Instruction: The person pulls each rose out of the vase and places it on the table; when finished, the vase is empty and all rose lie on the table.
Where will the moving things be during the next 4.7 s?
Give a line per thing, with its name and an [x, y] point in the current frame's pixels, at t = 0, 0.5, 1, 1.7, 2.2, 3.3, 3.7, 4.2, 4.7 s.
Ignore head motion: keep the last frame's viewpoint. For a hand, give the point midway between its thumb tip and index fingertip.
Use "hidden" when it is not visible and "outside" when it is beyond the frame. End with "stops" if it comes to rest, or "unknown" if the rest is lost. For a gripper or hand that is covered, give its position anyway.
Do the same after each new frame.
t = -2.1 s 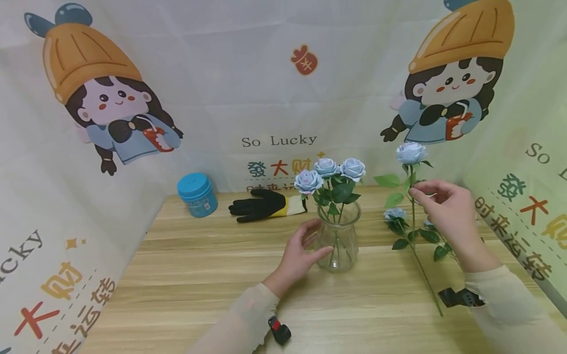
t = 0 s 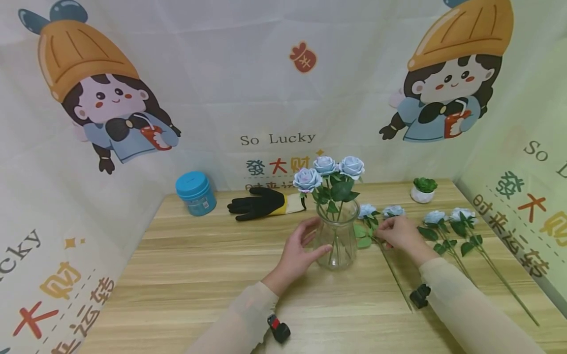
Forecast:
right hand: [364, 229] [364, 228] [365, 227] [358, 224] [340, 222] [327, 222] stops

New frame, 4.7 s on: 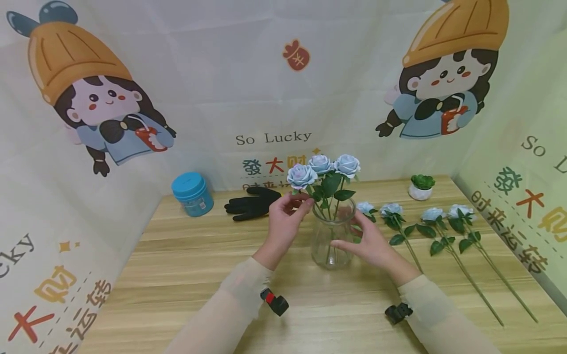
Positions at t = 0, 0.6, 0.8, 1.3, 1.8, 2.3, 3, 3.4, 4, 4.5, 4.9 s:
light blue rose with lilac center: [316, 204] [306, 186] [297, 178] [271, 159] [259, 177] [264, 208] [272, 240] [280, 248] [284, 252] stops
left hand: [303, 197] [293, 182] [284, 174] [253, 152] [247, 159] [258, 193] [267, 223] [274, 231] [279, 237] [276, 230] [288, 209]

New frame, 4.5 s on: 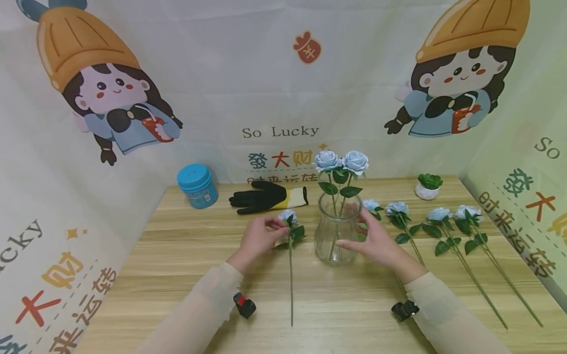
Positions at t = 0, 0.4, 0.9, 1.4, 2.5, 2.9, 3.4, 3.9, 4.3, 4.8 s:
light blue rose with dark leaves: [333, 193] [333, 193] [333, 193] [333, 192] [335, 193] [328, 188] [323, 179] [311, 161] [296, 144] [279, 142]
left hand: [281, 225] [293, 204] [314, 191] [322, 187] [323, 185] [317, 179] [310, 165] [295, 147] [280, 132] [265, 132]

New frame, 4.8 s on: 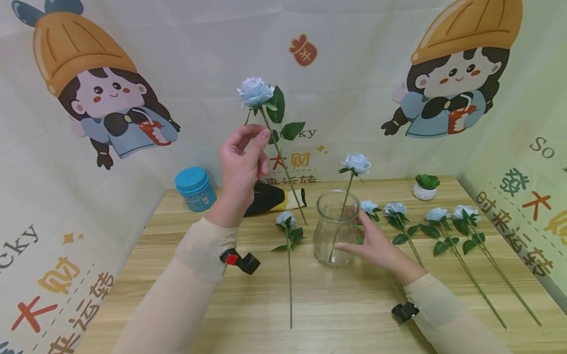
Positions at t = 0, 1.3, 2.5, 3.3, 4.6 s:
light blue rose with dark leaves: [276, 145] [249, 232] [249, 252] [251, 241] [251, 241]
left hand: [261, 135] [243, 216] [246, 237] [240, 225] [332, 187]

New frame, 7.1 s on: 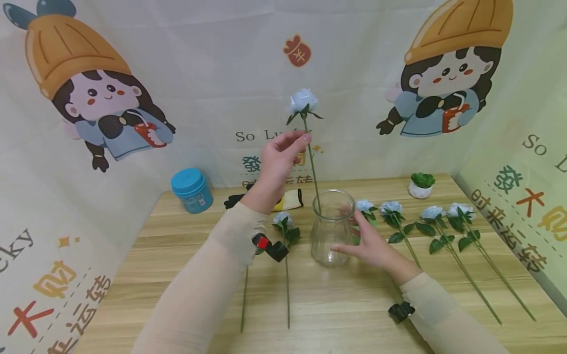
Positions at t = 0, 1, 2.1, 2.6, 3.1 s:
light blue rose with bare stem: [311, 154] [287, 144] [226, 224] [212, 253] [209, 264]
left hand: [301, 138] [280, 129] [225, 200] [211, 226] [210, 239]

